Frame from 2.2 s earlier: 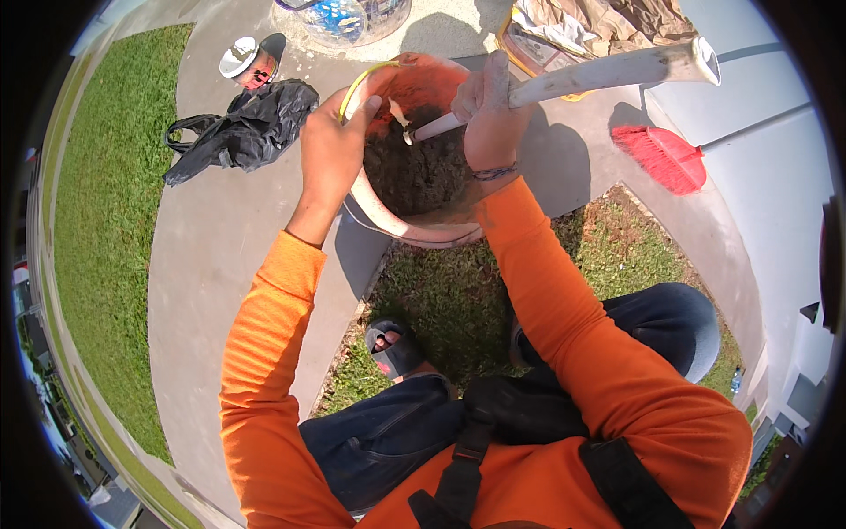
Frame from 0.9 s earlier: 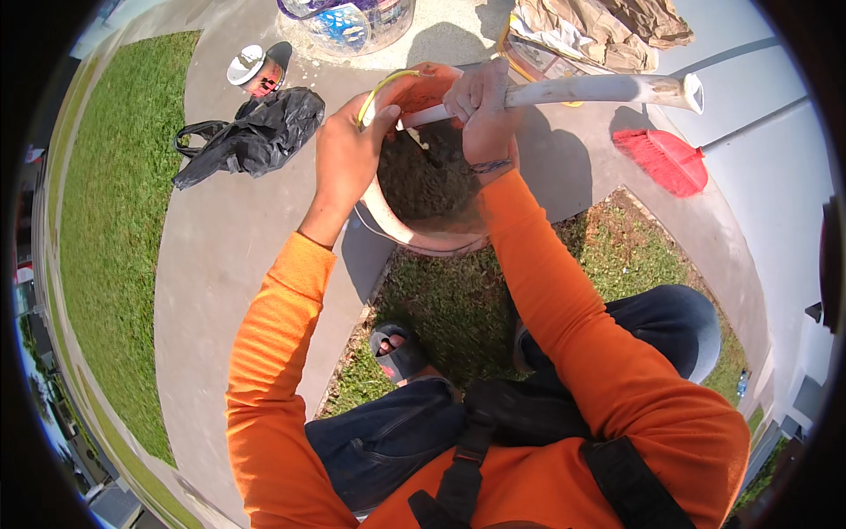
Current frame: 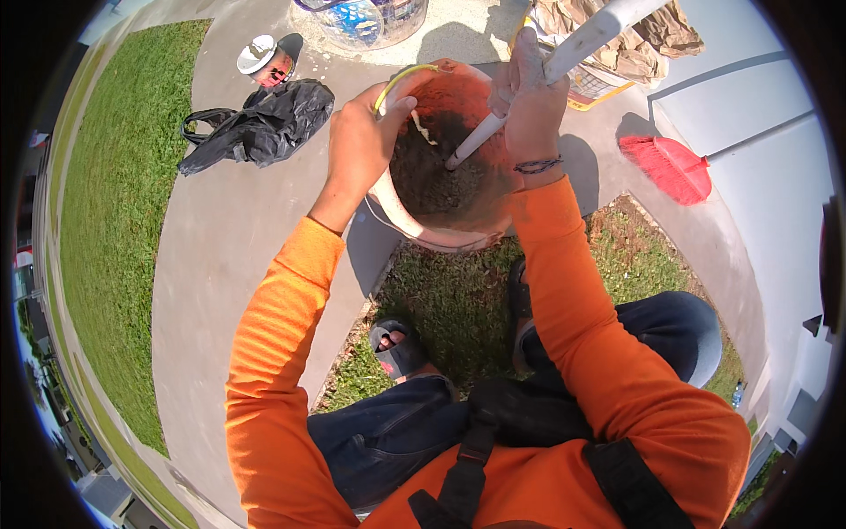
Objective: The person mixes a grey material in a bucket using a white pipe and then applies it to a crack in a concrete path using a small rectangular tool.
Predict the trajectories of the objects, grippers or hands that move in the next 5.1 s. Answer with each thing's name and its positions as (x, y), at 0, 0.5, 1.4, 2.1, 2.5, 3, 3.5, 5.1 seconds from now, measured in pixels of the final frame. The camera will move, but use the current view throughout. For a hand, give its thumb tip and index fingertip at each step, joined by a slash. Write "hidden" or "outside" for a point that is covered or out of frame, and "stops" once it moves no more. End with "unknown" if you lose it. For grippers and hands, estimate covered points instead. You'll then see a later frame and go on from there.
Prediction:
white pipe: (545, 77) (573, 88) (508, 77) (515, 83) (547, 79) (497, 84) (511, 82) (509, 105)
left hand: (412, 104)/(404, 90) (435, 106)/(427, 91) (424, 104)/(415, 93) (415, 102)/(409, 92) (415, 101)/(412, 89) (419, 102)/(414, 91) (416, 103)/(410, 92) (387, 103)/(385, 87)
right hand: (513, 38)/(502, 79) (533, 56)/(517, 92) (481, 55)/(478, 92) (487, 59)/(470, 72) (486, 62)/(463, 69) (463, 63)/(458, 85) (469, 68)/(454, 90) (505, 34)/(514, 81)

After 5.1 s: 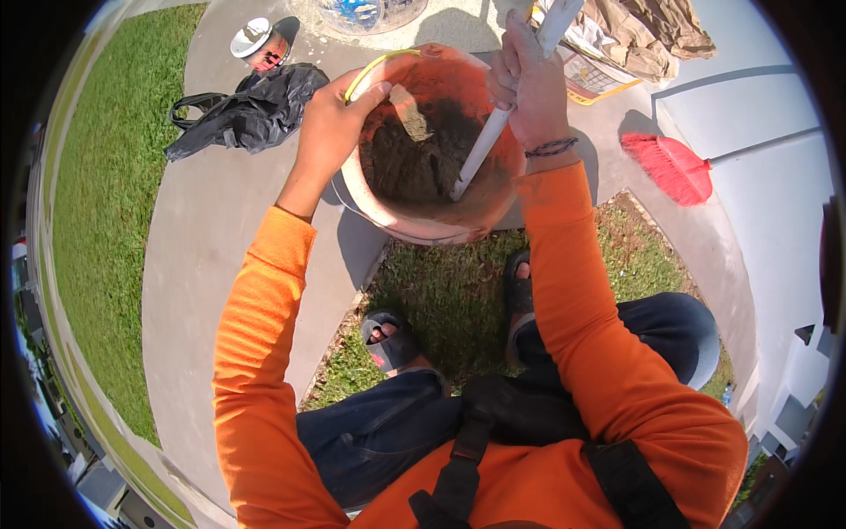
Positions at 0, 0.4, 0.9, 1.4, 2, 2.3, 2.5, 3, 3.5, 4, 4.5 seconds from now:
orange bucket with yellow handle: (430, 145) (427, 144) (426, 144) (439, 151) (446, 147) (448, 148) (446, 151) (449, 149) (453, 151) (441, 145) (450, 145)
white pipe: (516, 95) (524, 82) (538, 70) (523, 74) (500, 85) (489, 82) (542, 67) (507, 79) (542, 76) (548, 74) (565, 110)
left hand: (386, 87)/(384, 71) (383, 85)/(377, 75) (379, 88)/(372, 76) (421, 88)/(413, 74) (412, 87)/(409, 72) (415, 88)/(414, 72) (416, 90)/(413, 74) (420, 90)/(416, 73) (425, 91)/(420, 76) (412, 84)/(405, 67) (419, 85)/(411, 70)
right hand: (515, 22)/(522, 71) (519, 15)/(522, 70) (539, 16)/(529, 58) (494, 32)/(481, 67) (468, 47)/(468, 89) (451, 48)/(446, 90) (473, 45)/(456, 84) (487, 43)/(470, 76) (495, 46)/(482, 72) (518, 46)/(509, 87) (525, 68)/(501, 97)

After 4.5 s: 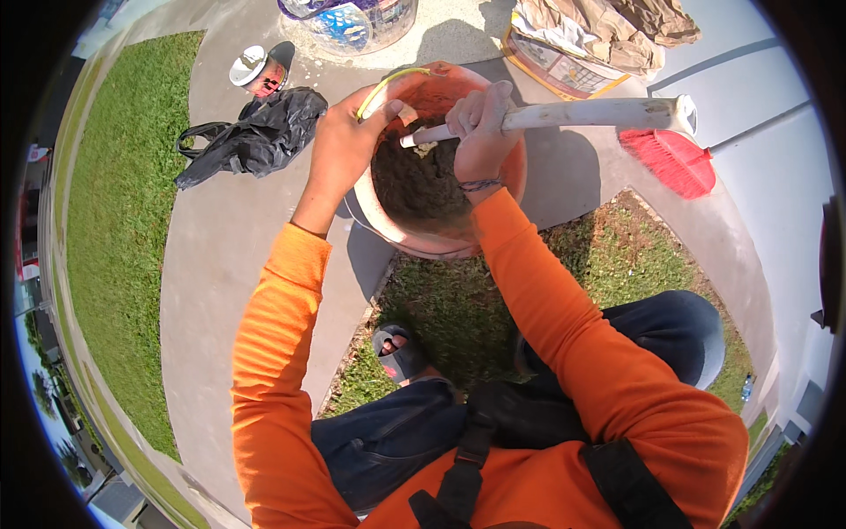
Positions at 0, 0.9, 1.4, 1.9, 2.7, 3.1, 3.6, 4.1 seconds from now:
white pipe: (542, 115) (550, 104) (524, 70) (532, 81) (523, 92) (498, 75) (522, 92) (516, 99)
left hand: (398, 107)/(391, 92) (393, 111)/(387, 96) (421, 99)/(410, 86) (412, 99)/(403, 86) (403, 97)/(393, 82) (394, 103)/(379, 86) stops
right hand: (497, 78)/(478, 110) (488, 65)/(472, 105) (491, 56)/(480, 93) (487, 59)/(476, 103) (474, 73)/(475, 113) (456, 64)/(457, 103) (449, 70)/(447, 100) (483, 70)/(482, 112)

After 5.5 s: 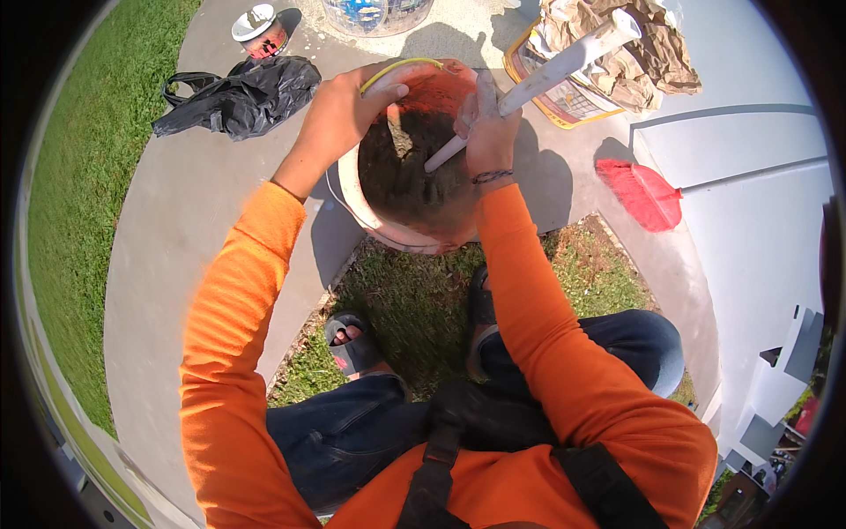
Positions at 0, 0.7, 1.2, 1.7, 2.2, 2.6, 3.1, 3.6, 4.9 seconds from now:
orange bucket with yellow handle: (418, 156) (429, 161) (420, 164) (316, 212) (258, 259) (258, 259) (261, 262) (264, 259) (266, 234)
white pipe: (525, 91) (476, 78) (343, 70) (217, 222) (185, 300) (184, 303) (188, 312) (188, 304) (240, 256)
left hand: (405, 88)/(392, 71) (425, 87)/(411, 65) (398, 94)/(380, 79) (227, 199)/(221, 180) (176, 285)/(163, 266) (179, 288)/(173, 270) (184, 294)/(180, 282) (184, 287)/(177, 275) (194, 239)/(180, 226)
right hand: (489, 65)/(480, 102) (431, 64)/(426, 81) (358, 66)/(366, 35) (547, 210)/(545, 207) (493, 235)/(492, 233) (495, 236)/(493, 234) (467, 174)/(462, 168) (480, 214)/(482, 212) (595, 219)/(589, 211)

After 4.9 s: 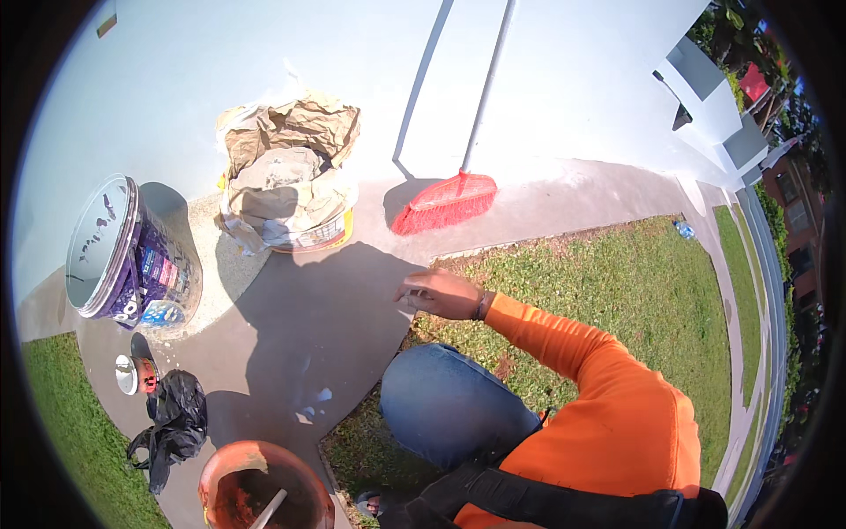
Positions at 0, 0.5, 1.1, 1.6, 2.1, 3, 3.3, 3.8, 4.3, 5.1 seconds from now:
orange bucket with yellow handle: (264, 492) (283, 519) outside outside outside hidden hidden hidden hidden hidden
white pipe: (264, 516) outside outside outside outside hidden hidden hidden hidden hidden
left hand: (229, 527)/(217, 524) outside outside outside outside unknown
right hand: (413, 300)/(406, 298) (285, 349)/(286, 344) (216, 432)/(195, 430) (230, 425)/(216, 428) (368, 317)/(354, 310) (635, 437)/(630, 432) (640, 431)/(638, 423) (332, 219)/(334, 218) (366, 221)/(376, 208) (353, 155)/(358, 147)

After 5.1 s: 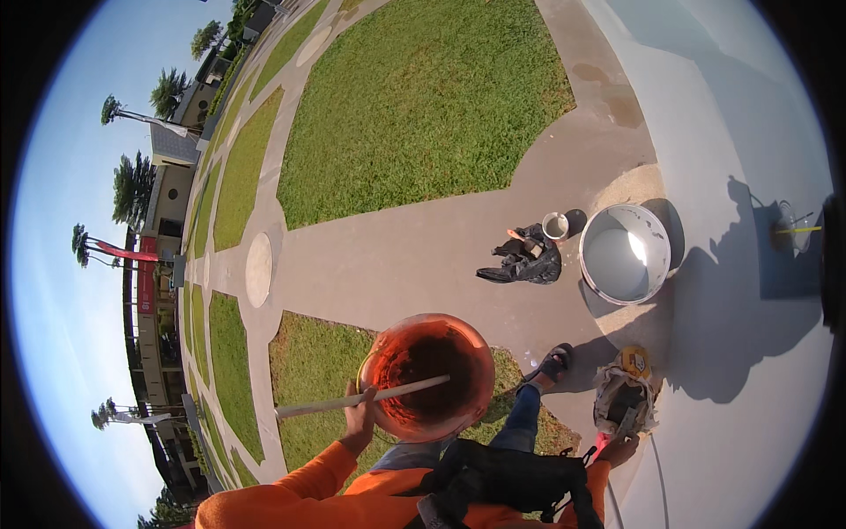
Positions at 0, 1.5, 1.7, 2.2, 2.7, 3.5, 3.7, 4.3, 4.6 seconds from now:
orange bucket with yellow handle: (427, 378) (281, 437) (279, 419) (236, 355) (205, 318) (183, 295) stops
white pipe: (362, 398) (276, 464) (272, 447) (230, 377) (200, 338) (178, 309) (177, 308) (181, 303) (181, 303)
small rectangular scraper: hidden (330, 266) (283, 258) (264, 239) (252, 226) (231, 231) (228, 231) hidden hidden
left hand: (371, 387)/(366, 384) (271, 458)/(275, 462) (267, 438)/(272, 442) (229, 372)/(231, 376) (199, 334)/(200, 337) (178, 306)/(180, 309) (177, 305)/(179, 308) stops
right hand: (624, 433)/(629, 435) (329, 269)/(333, 260) (281, 257)/(286, 249) (309, 260)/(318, 257) (249, 224)/(253, 223) (241, 239)/(243, 238) (227, 232)/(229, 231) (219, 244)/(220, 243) (219, 244)/(220, 244)

